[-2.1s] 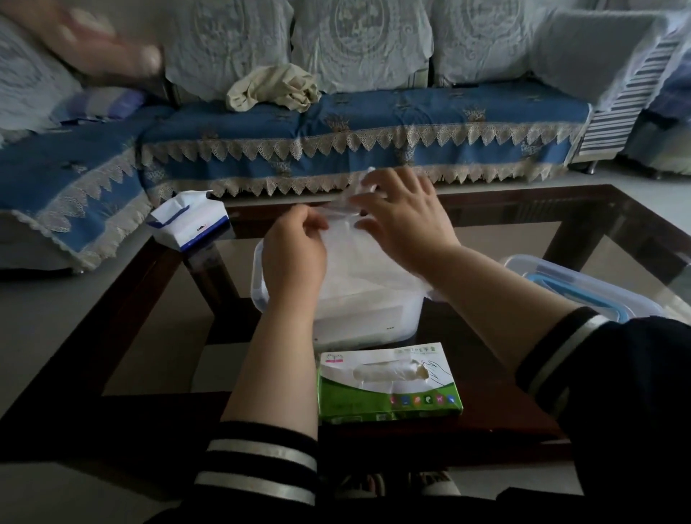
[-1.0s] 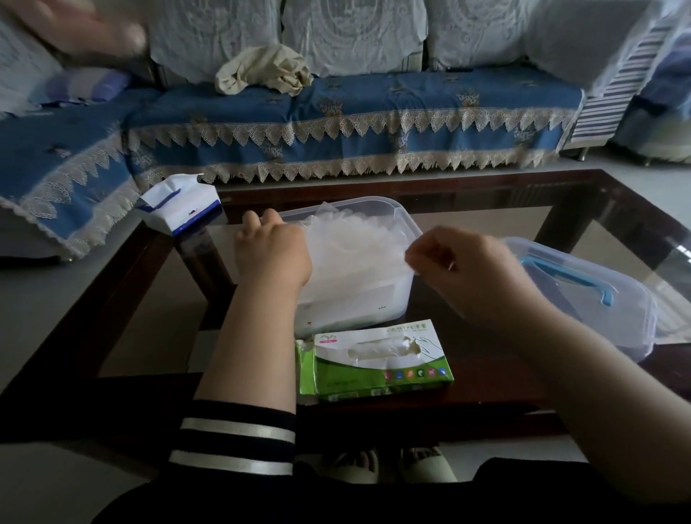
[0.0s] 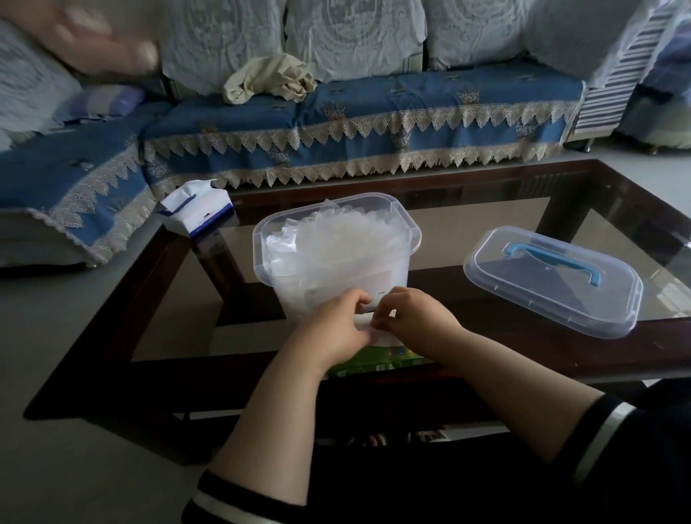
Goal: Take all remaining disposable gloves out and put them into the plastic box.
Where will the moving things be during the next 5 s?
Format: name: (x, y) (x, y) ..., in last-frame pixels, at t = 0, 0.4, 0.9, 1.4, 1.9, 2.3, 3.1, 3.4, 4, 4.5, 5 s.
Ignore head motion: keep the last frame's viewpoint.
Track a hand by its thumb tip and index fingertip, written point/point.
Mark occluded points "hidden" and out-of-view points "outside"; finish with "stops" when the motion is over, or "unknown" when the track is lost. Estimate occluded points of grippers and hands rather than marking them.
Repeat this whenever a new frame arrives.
green and white glove carton: (370, 354) (391, 345) (369, 333) (369, 333) (369, 333) (369, 333) (369, 333) (377, 353) (393, 347) (388, 341) (388, 341)
clear disposable glove: (369, 321) (388, 273) (348, 198) (328, 235) (320, 249) (343, 240) hidden hidden hidden hidden hidden
clear disposable glove: hidden hidden hidden hidden hidden hidden (374, 326) (379, 315) (395, 315) (436, 281) (444, 268)
left hand: (383, 334)/(373, 303) (373, 336)/(367, 308) (290, 189)/(314, 180) (280, 223)/(286, 219) (289, 255)/(282, 223) (290, 257)/(280, 223) (360, 264)/(369, 270) (386, 333)/(375, 289) (386, 345)/(376, 297) (356, 235)/(379, 245) (411, 232)/(404, 200)
right hand: (373, 318)/(373, 319) (426, 233)/(428, 228) (364, 149)/(365, 138) (321, 210)/(318, 206) (343, 258)/(326, 251) (389, 199)/(375, 191) (367, 341)/(363, 310) (372, 328)/(378, 293) (386, 276)/(388, 282) (442, 217)/(451, 179) (441, 218)/(437, 180)

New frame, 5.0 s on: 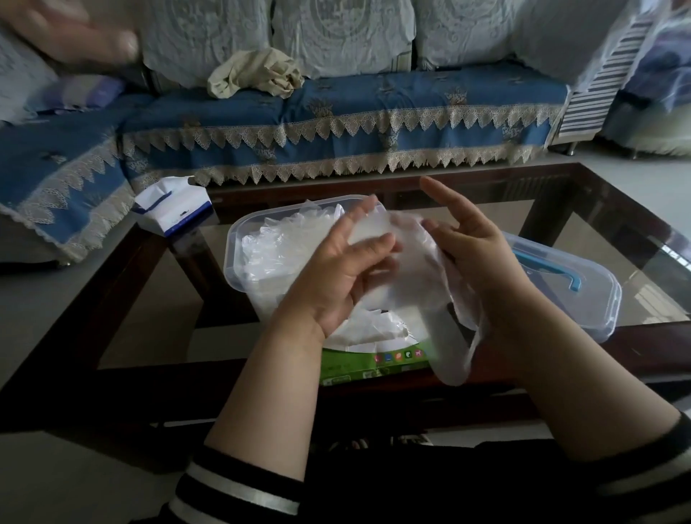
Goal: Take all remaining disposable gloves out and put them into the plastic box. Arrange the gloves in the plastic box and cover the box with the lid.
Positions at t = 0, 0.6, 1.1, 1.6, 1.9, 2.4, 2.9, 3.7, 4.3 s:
clear disposable glove: (421, 276) (325, 230) (317, 240) (302, 253) (313, 243) hidden hidden hidden hidden
clear disposable glove: hidden (372, 324) (372, 324) (372, 324) (372, 324) (372, 324) (369, 327) (412, 281) (373, 279)
left hand: (388, 237)/(382, 203) (284, 212)/(282, 199) (304, 260)/(275, 229) (274, 270)/(274, 246) (267, 265)/(269, 246) (270, 210)/(281, 210) (378, 346)/(365, 312) (353, 229)/(382, 240) (355, 238)/(369, 239)
right hand: (419, 223)/(416, 183) (365, 190)/(352, 192) (358, 174)/(343, 153) (319, 273)/(310, 253) (342, 205)/(338, 199) (359, 301)/(374, 303) (354, 316)/(360, 318) (409, 243)/(417, 187) (396, 265)/(404, 209)

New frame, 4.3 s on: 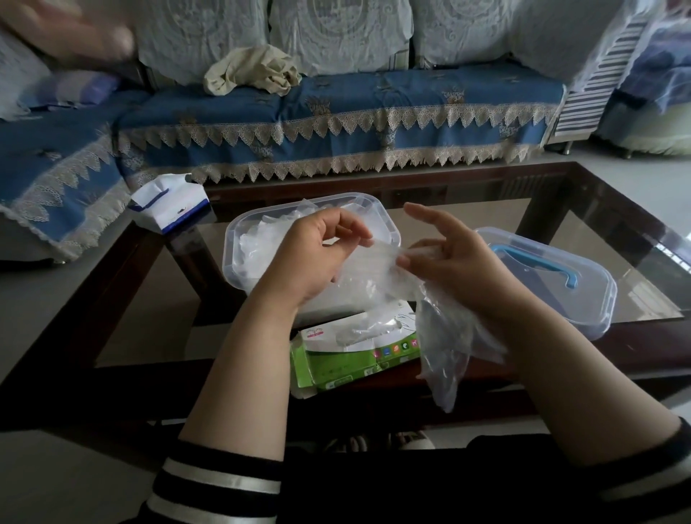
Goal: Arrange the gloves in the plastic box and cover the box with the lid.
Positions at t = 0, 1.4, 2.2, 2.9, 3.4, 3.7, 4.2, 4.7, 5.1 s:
green and white glove carton: (358, 347) (358, 347) (358, 347) (358, 347) (358, 347) (358, 347) (358, 347) (377, 355) (375, 353)
clear disposable glove: (373, 276) (319, 240) hidden hidden hidden hidden hidden hidden hidden
clear disposable glove: (445, 335) (424, 299) (390, 276) (375, 221) (327, 237) (328, 240) hidden hidden hidden
left hand: (355, 235)/(369, 236) (290, 244)/(306, 212) (397, 223)/(397, 223) (320, 184)/(351, 188) (305, 231)/(269, 216) (307, 244)/(267, 222) (283, 213)/(276, 196) (379, 327)/(365, 299) (371, 357)/(351, 304)
right hand: (396, 262)/(404, 206) (396, 247)/(406, 200) (382, 242)/(407, 188) (439, 221)/(458, 206) (417, 227)/(437, 203) (404, 228)/(426, 201) (409, 232)/(413, 256) (365, 329)/(365, 311) (363, 307)/(368, 314)

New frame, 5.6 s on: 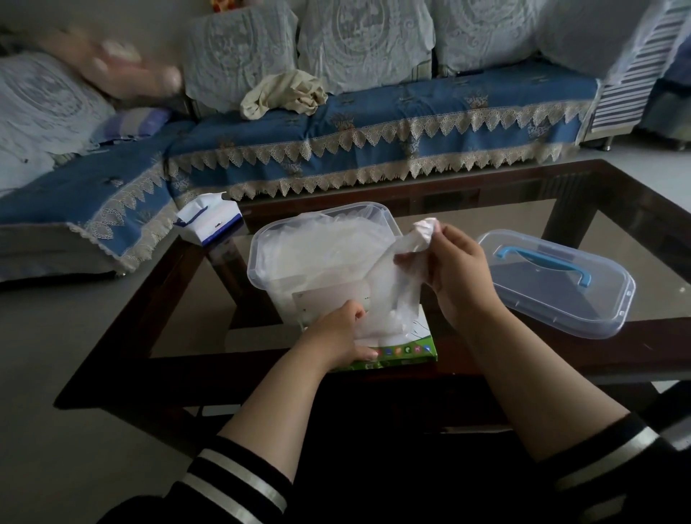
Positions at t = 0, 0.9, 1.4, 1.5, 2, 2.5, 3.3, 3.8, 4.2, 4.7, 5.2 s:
green and white glove carton: (389, 346) (374, 341) (374, 341) (374, 341) (374, 341) (374, 341) (377, 349) (386, 345) stops
clear disposable glove: (397, 281) (395, 286) (356, 229) (343, 230) (331, 244) (328, 244) hidden hidden hidden hidden hidden
clear disposable glove: hidden hidden (381, 319) (381, 319) (381, 319) (381, 319) (367, 311) (378, 295) (405, 315) (391, 317) (398, 248)
left hand: (374, 351)/(360, 315) (409, 208)/(406, 215) (322, 175)/(321, 169) (303, 182)/(299, 175) (270, 226)/(270, 212) (263, 238)/(272, 234) (371, 344)/(356, 302) (372, 347)/(353, 303) (341, 276)/(355, 289) (397, 239)/(394, 256) (375, 212)/(379, 216)
right hand: (428, 229)/(411, 235) (427, 210)/(389, 233) (433, 235)/(429, 224) (427, 234)/(423, 224) (403, 235)/(398, 239) (366, 281)/(379, 278) (362, 315)/(368, 299) (392, 235)/(390, 237) (394, 250)/(389, 221) (401, 259)/(398, 222) (428, 226)/(447, 191)

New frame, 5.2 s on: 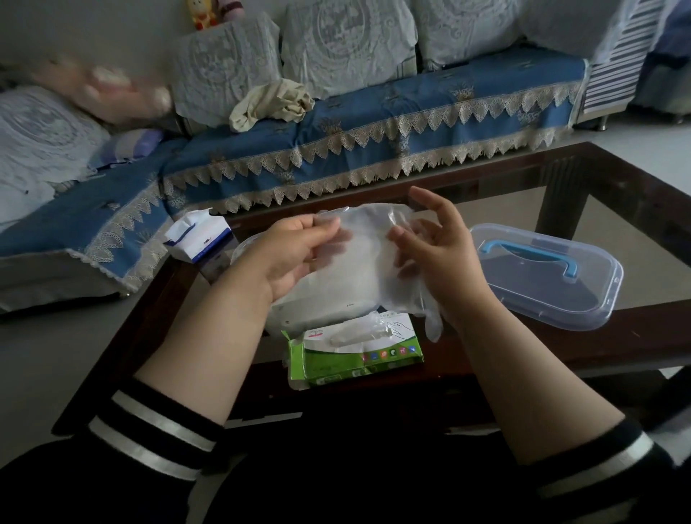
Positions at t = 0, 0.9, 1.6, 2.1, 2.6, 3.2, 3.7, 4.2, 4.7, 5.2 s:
clear disposable glove: (369, 254) (314, 251) hidden hidden hidden hidden hidden hidden hidden hidden
clear disposable glove: hidden hidden (352, 325) (349, 329) (362, 281) (366, 247) (317, 253) (316, 252) hidden hidden
clear disposable glove: hidden hidden hidden hidden hidden (358, 330) (358, 330) (358, 330) (354, 328) (356, 300)
left hand: (340, 221)/(344, 223) (269, 229)/(259, 214) (355, 305)/(343, 297) (366, 354)/(349, 312) (336, 318)/(345, 315) (345, 206)/(348, 191) (297, 215)/(294, 216) (285, 246)/(273, 228) (359, 345)/(350, 305) (364, 356)/(345, 315)
right hand: (392, 231)/(410, 193) (390, 252)/(391, 242) (346, 335)/(351, 312) (341, 306)/(346, 309) (396, 227)/(388, 229) (396, 234)/(412, 211) (396, 242)/(415, 218) (354, 284)/(368, 268) (348, 324)/(349, 321) (365, 256)/(359, 265)

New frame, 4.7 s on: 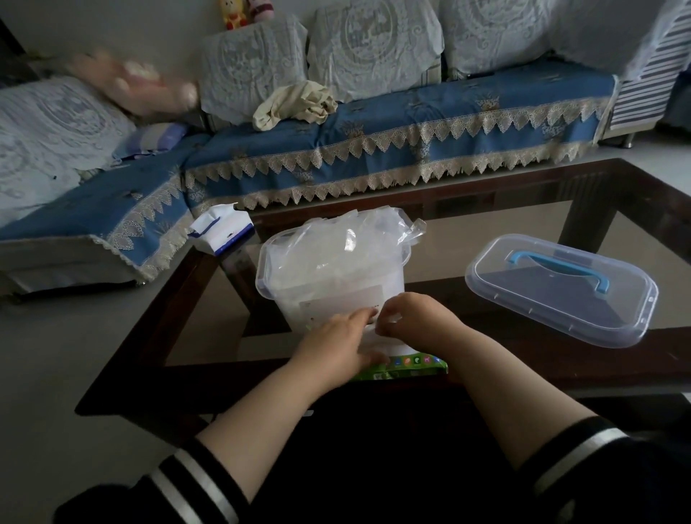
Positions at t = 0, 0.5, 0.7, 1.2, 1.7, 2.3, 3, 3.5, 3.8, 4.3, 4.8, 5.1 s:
clear disposable glove: (382, 330) (391, 301) (409, 292) (431, 291) (397, 221) (351, 248) hidden hidden hidden hidden hidden hidden
clear disposable glove: hidden hidden hidden hidden hidden hidden (384, 335) (418, 291) (438, 299) (356, 229) (345, 254) (362, 249)
left hand: (386, 347)/(377, 307) (388, 358)/(370, 316) (389, 349)/(371, 315) (396, 268)/(413, 282) (345, 189)/(345, 180) (304, 225)/(300, 218) (386, 360)/(365, 314) (370, 323)/(372, 314) (416, 232)/(412, 228) (312, 189)/(329, 184) (320, 237)/(304, 238) (329, 234)/(325, 241)
right hand: (376, 325)/(376, 323) (400, 258)/(393, 266) (422, 241)/(414, 247) (442, 229)/(422, 240) (472, 225)/(482, 218) (403, 271)/(409, 283) (377, 308)/(375, 313) (433, 233)/(423, 220) (436, 228)/(434, 212) (463, 225)/(483, 214) (362, 332)/(371, 305) (367, 336)/(374, 328)

